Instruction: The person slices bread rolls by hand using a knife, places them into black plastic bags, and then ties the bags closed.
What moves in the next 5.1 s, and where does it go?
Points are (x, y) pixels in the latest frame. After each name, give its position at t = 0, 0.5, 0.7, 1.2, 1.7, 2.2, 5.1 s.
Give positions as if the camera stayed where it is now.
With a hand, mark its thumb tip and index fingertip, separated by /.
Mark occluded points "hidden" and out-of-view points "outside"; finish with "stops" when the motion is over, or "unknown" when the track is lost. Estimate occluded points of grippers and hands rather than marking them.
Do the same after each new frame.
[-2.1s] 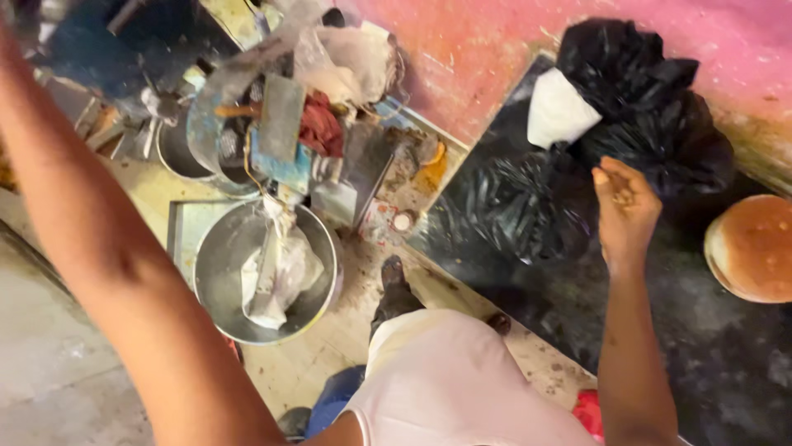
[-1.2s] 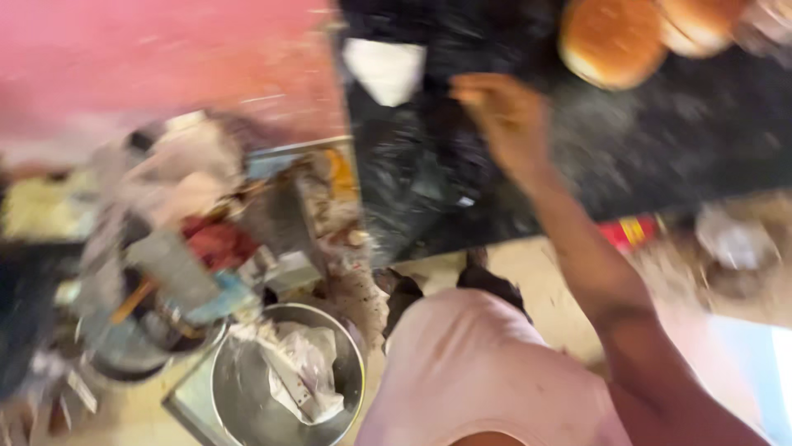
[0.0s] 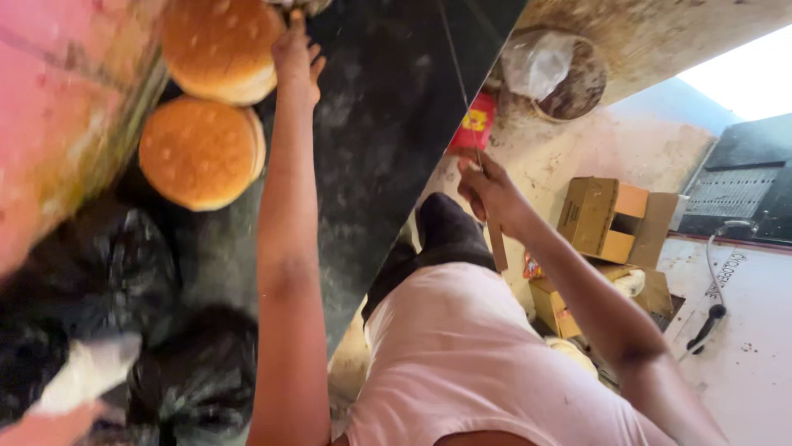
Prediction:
long bread knife: (476, 155) (502, 67) (550, 33) (697, 11) outside outside (379, 162)
white bucket of yellow liquid: (301, 5) outside outside outside outside outside hidden
stack of two bread rolls: (223, 43) (223, 43) (223, 43) (223, 43) (223, 43) outside hidden
left hand: (296, 21)/(304, 33) (249, 25)/(252, 13) outside outside outside (264, 15)/(265, 85) unknown
right hand: (463, 167)/(455, 159) (500, 144)/(496, 130) (551, 113)/(545, 101) (655, 89)/(652, 74) (643, 50)/(640, 31) (558, 73)/(554, 52) (402, 186)/(394, 160)

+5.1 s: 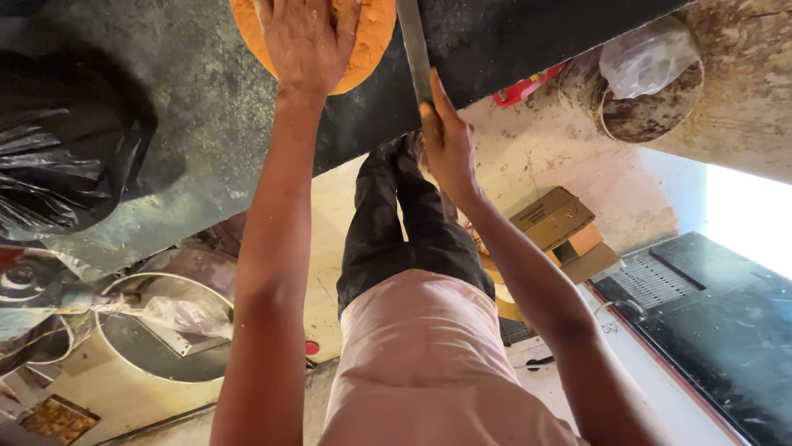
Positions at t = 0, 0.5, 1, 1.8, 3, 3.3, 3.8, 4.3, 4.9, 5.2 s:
long bread knife: (418, 62) (412, 65) (398, 68) (376, 83) (353, 111) (344, 115) (332, 128) (326, 137) (244, 114) (328, 73)
round bread roll with cracked crust: hidden hidden (301, 23) (298, 14) (292, 12) (296, 18) (293, 19) (294, 19) (297, 15) (259, 13)
right hand: (425, 113)/(437, 73) (419, 109)/(429, 69) (410, 112)/(415, 70) (398, 130)/(395, 93) (385, 154)/(373, 119) (372, 150)/(360, 117) (372, 167)/(355, 132) (364, 177)/(347, 145) (356, 185)/(333, 157) (443, 172)/(429, 144)

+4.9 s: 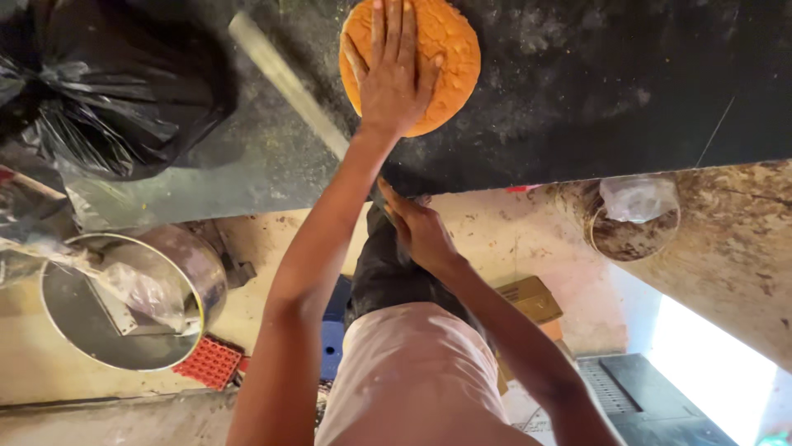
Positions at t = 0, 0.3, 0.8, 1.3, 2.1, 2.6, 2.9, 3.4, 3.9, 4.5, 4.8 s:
long bread knife: (322, 126) (402, 116) (599, 108) (661, 129) (612, 120) (623, 101) (616, 87) (636, 121) (654, 115) (721, 78) (734, 106)
round bread roll with cracked crust: (410, 66) (404, 59) (415, 60) outside (405, 64) (411, 62) (409, 17) outside outside outside outside
left hand: (435, 47)/outside (291, 51)/(263, 6) (392, 63)/(364, 33) outside (375, 74)/(352, 48) (380, 79)/(359, 56) (373, 1)/outside outside outside outside outside
right hand: (396, 216)/(388, 187) (474, 227)/(471, 200) (564, 208)/(583, 174) (612, 204)/(644, 174) (580, 179)/(614, 146) (583, 174)/(615, 141) (578, 171)/(609, 136) (585, 212)/(614, 183) (601, 213)/(633, 181) (654, 193)/(686, 162) (657, 221)/(685, 196)

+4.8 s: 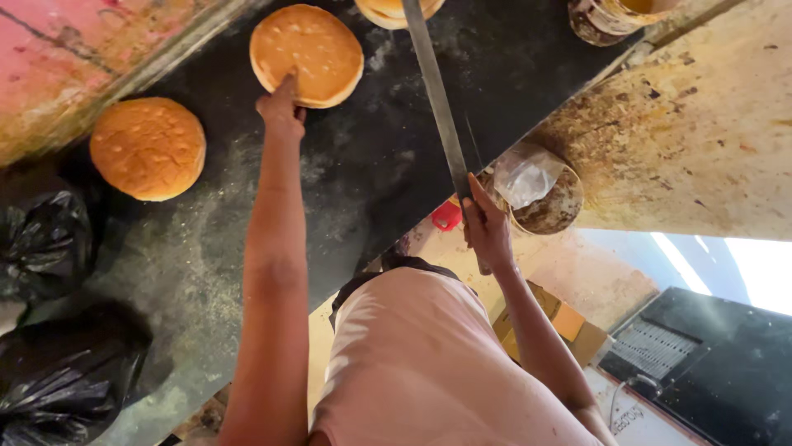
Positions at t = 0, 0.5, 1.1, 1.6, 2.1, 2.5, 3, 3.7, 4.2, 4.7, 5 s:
long bread knife: (442, 111) (437, 116) (336, 172) (351, 191) (339, 200) (330, 175) (332, 165) (341, 174) (331, 175) (344, 181) (357, 201)
round golden bread roll: (307, 56) (282, 166) (267, 206) (267, 201) (260, 194) (255, 190) (261, 189) (255, 221) (270, 217) (261, 201) (260, 198)
left hand: (292, 72)/(278, 87) (328, 224)/(307, 177) (301, 184)/(265, 152) (305, 178)/(272, 146) (304, 193)/(280, 159) (300, 216)/(275, 183) (340, 214)/(314, 169) (275, 205)/(249, 181) (295, 189)/(259, 169) (298, 177)/(264, 154) (298, 170)/(268, 150)
right hand: (467, 203)/(472, 174) (459, 197)/(463, 167) (387, 238)/(382, 205) (377, 259)/(383, 228) (361, 264)/(367, 233) (349, 237)/(357, 206) (355, 229)/(361, 198) (376, 223)/(374, 194) (363, 229)/(361, 203) (365, 224)/(364, 200) (382, 248)/(381, 222)

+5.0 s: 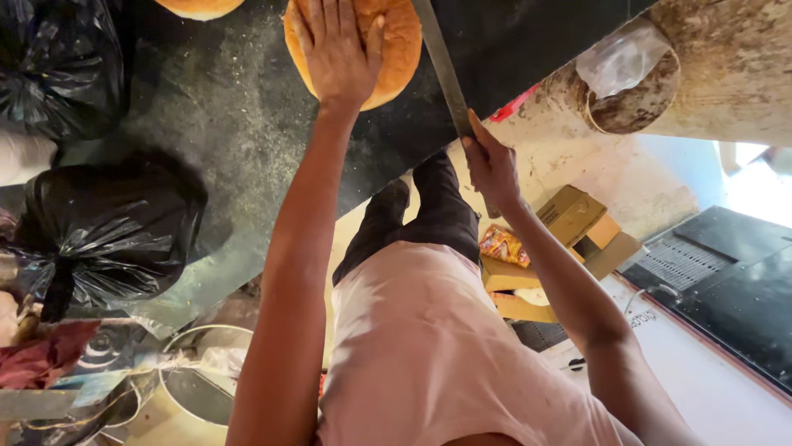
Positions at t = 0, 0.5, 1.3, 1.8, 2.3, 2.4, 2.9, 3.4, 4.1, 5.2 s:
long bread knife: (445, 74) (439, 76) (411, 80) (395, 90) (388, 94) (384, 89) (375, 102) (373, 114) (366, 115) outside
round golden bread roll: (353, 43) (357, 41) (358, 36) (358, 29) (361, 24) (363, 22) (360, 17) (365, 21) (366, 28) (367, 40)
left hand: (381, 17)/outside (379, 10)/outside (376, 12)/outside (374, 8)/outside (362, 11)/outside (363, 11)/outside (361, 10)/outside (361, 10)/outside (359, 13)/outside (346, 69)/(318, 71)
right hand: (466, 139)/(469, 106) (453, 126)/(454, 94) (417, 111)/(419, 77) (404, 117)/(402, 85) (403, 131)/(403, 98) (400, 126)/(399, 92) (401, 149)/(397, 117) (404, 165)/(398, 133) (395, 154)/(386, 122) (566, 41)/outside

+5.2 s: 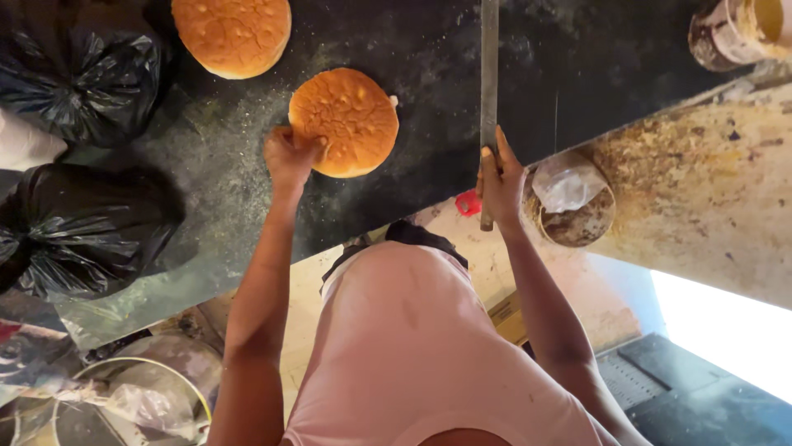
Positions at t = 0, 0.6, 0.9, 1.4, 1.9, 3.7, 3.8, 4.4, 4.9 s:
long bread knife: (489, 87) (474, 62) (480, 40) (465, 28) (478, 25) (373, 67) stops
round golden bread roll: (344, 123) (204, 20) outside (306, 105) (311, 114) (288, 123) (290, 113) stops
filled black plastic bag: hidden hidden hidden hidden hidden hidden outside (146, 149) (213, 134)
left hand: (322, 138)/(299, 135) (161, 17)/(149, 8) (164, 19)/(157, 3) (276, 122)/(263, 116) (290, 138)/(274, 134) unknown
right hand: (484, 153)/(496, 125) (480, 131)/(490, 101) (484, 130)/(498, 99) (474, 119)/(488, 90) (479, 118)/(494, 90) (383, 123)/(410, 103) (392, 123)/(423, 106) (217, 139)/(216, 131) (282, 117)/(276, 111)

